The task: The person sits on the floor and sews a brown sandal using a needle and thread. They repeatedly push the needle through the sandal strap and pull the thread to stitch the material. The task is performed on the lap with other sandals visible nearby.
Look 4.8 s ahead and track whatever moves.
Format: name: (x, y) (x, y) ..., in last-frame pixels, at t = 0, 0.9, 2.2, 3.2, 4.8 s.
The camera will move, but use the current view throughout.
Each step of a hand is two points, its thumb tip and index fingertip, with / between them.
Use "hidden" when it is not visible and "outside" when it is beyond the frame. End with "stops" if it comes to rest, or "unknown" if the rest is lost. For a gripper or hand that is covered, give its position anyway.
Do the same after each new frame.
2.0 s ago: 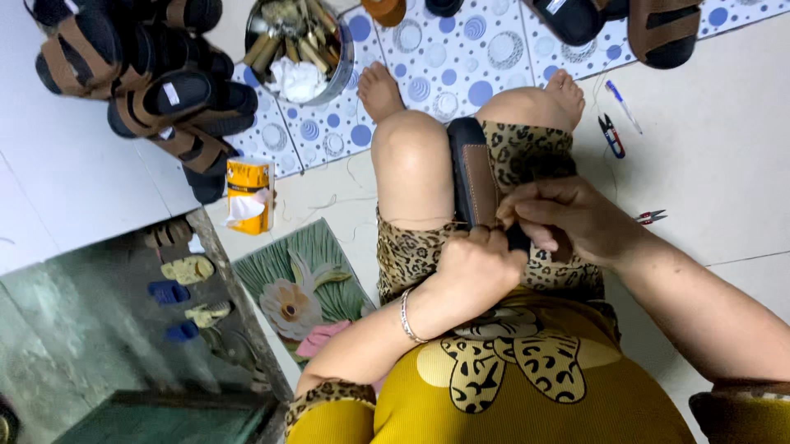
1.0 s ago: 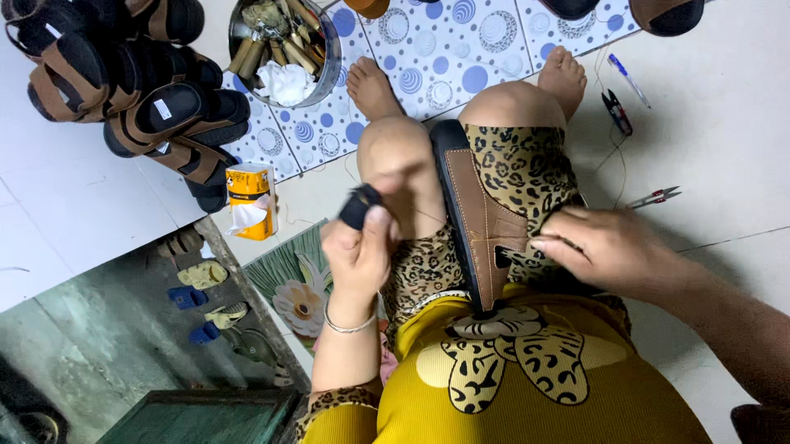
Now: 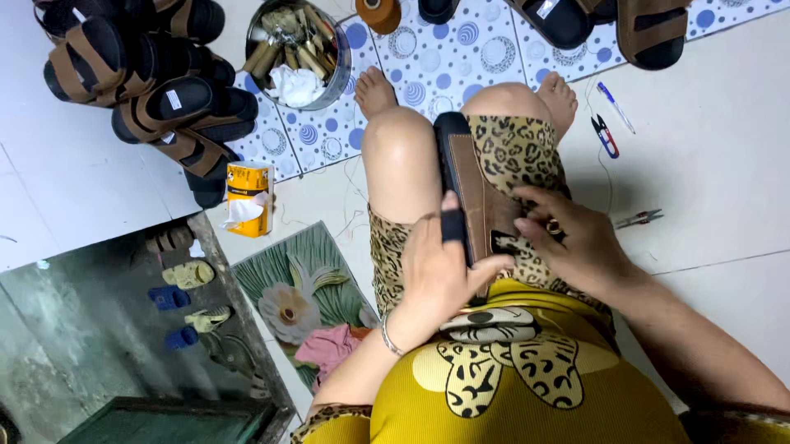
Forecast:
brown sandal with black sole: (470, 203) (474, 216) (461, 213) (477, 216) (478, 223)
sewing awl with wooden handle: (553, 227) (588, 236) hidden (543, 249) (770, 119)
strand of brown thread: (401, 226) (401, 226) (401, 226) (471, 242) (480, 217)
left hand: (511, 267)/(445, 202) (481, 279)/(451, 236) (487, 275)/(460, 288) (458, 258)/(458, 244) (424, 251)/(447, 259)
right hand: (527, 226)/(524, 193) (549, 239)/(567, 189) (497, 250)/(482, 241) (558, 266)/(532, 221) (730, 104)/(729, 107)

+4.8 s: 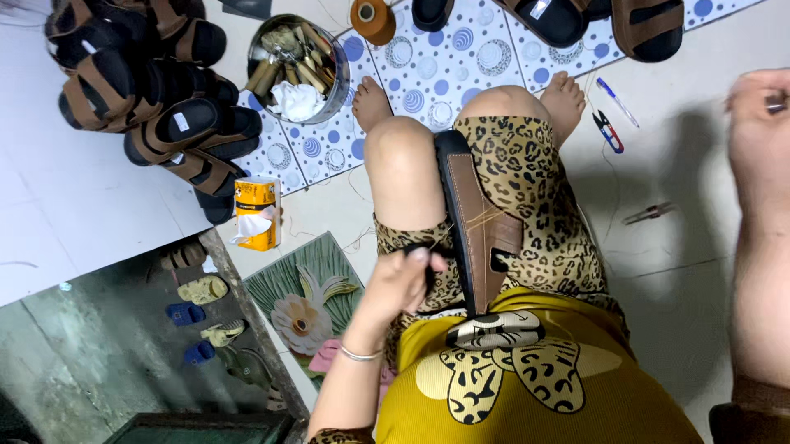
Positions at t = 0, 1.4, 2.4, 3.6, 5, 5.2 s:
sewing awl with wooden handle: (775, 104) (513, 213) (493, 219) (555, 197) (601, 207) (536, 226)
strand of brown thread: (479, 218) (438, 224) (443, 233) (430, 217) (469, 223) (442, 222)
left hand: (423, 255)/(448, 262) (457, 260)/(433, 183) (432, 234)/(435, 236) (468, 262)/(464, 264) (400, 231)/(394, 218) (481, 277)/(469, 287)
right hand: (732, 90)/(731, 94) (515, 237)/(479, 221) (485, 231)/(470, 200) (521, 199)/(510, 203) (550, 238)/(532, 216) (499, 231)/(496, 242)

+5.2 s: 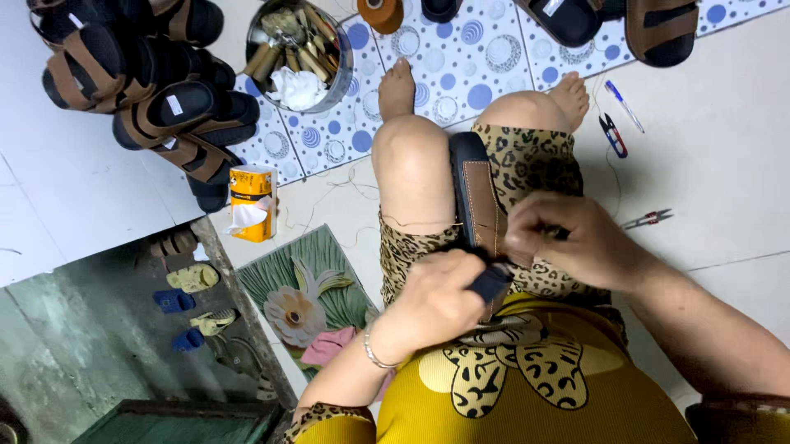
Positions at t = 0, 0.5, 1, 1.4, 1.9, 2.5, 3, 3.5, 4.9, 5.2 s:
sewing awl with wooden handle: (553, 232) (521, 230) (560, 203) (595, 179) (642, 145) (524, 211) (516, 213) (507, 215) (744, 141) (691, 157)
strand of brown thread: (454, 224) (441, 223) (483, 221) (463, 217) (452, 209) (445, 224) (445, 224) (461, 224) (483, 219) (477, 218)
left hand: (493, 282)/(480, 291) (465, 283)/(459, 299) (445, 277)/(446, 291) (386, 150)/(399, 131) (298, 152)/(300, 155) (467, 263)/(443, 182) (471, 259)/(433, 181) (453, 228)/(462, 220) (458, 259)/(455, 273) (417, 150)/(414, 164)
right hand: (515, 236)/(511, 246) (486, 245)/(467, 244) (727, 92)/(729, 86) (534, 248)/(528, 250) (605, 146)/(607, 119) (533, 235)/(489, 219) (477, 223)/(465, 200) (502, 229)/(490, 193) (697, 125)/(697, 102) (546, 257)/(536, 263)

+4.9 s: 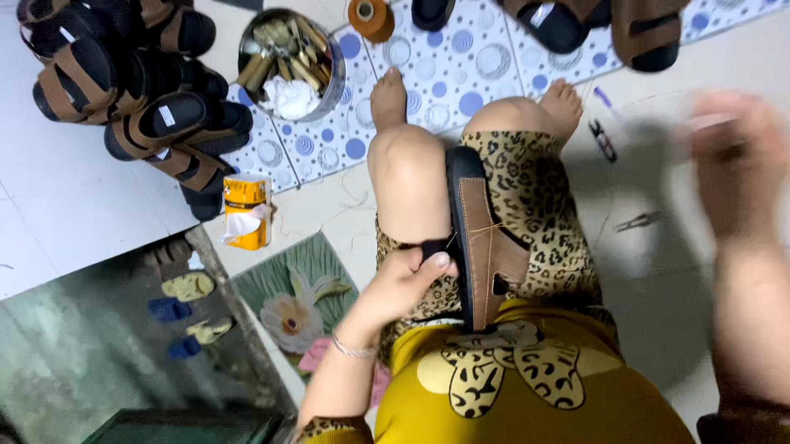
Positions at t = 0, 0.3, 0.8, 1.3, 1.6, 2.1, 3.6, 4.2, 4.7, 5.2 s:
sewing awl with wooden handle: (728, 153) (677, 169) (596, 196) (518, 221) (518, 226) (505, 221) (641, 215) (523, 240) (768, 101) (677, 142)
strand of brown thread: (475, 231) (468, 231) (453, 212) (445, 229) (445, 229) (458, 234) (483, 224) (470, 222) (481, 225) (441, 199)
left hand: (451, 271)/(448, 285) (408, 167)/(405, 180) (316, 122)/(333, 149) (460, 267)/(438, 183) (467, 262)/(446, 185) (425, 254)/(433, 254) (437, 230)/(428, 232) (421, 223)/(412, 202) (448, 267)/(411, 290) (371, 117)/(389, 120)
right hand: (683, 137)/(683, 115) (537, 269)/(528, 274) (572, 168)/(570, 159) (526, 240)/(481, 231) (533, 253)/(483, 231) (499, 242)/(492, 194) (600, 231)/(566, 194) (506, 252)/(494, 221) (702, 92)/(699, 97) (523, 245)/(517, 248)

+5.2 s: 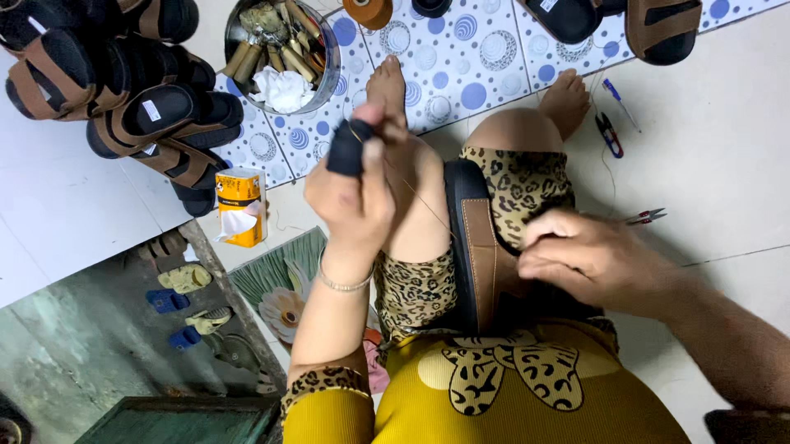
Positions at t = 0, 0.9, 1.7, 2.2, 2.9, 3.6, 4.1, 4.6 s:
sewing awl with wooden handle: (691, 162) (530, 232) (509, 236) (529, 238) (533, 255) hidden hidden hidden
strand of brown thread: (444, 226) (445, 243) (451, 238) (478, 238) (479, 242) (479, 236) (444, 204) (434, 206)
left hand: (371, 151)/(390, 150) (471, 283)/(450, 178) (449, 247)/(439, 223) (464, 256)/(459, 232) (443, 254)/(431, 228) (426, 277)/(457, 261) (375, 59)/(403, 51) (386, 192)/(368, 147)
right hand: (529, 274)/(522, 273) (534, 255)/(492, 238) (499, 252)/(488, 212) (553, 253)/(527, 221) (510, 264)/(500, 234) (617, 182)/(608, 158) (526, 228)/(523, 255) (553, 239)/(526, 210)

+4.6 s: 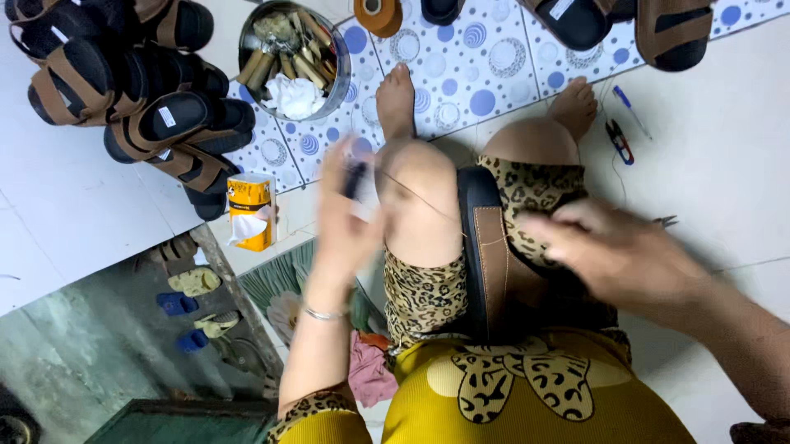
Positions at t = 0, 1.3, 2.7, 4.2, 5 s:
sewing awl with wooden handle: hidden (526, 241) (536, 246) (648, 184) hidden
strand of brown thread: (444, 215) (479, 250) (440, 241) (446, 219) hidden
left hand: (398, 201)/(381, 157) (457, 257)/(466, 259) (484, 285)/(479, 295) (302, 152)/(289, 161) (483, 263)/(466, 184)
right hand: (563, 248)/(535, 219) (515, 258)/(508, 225) (501, 256)/(478, 249) (613, 188)/(627, 154) (501, 238)/(499, 230)

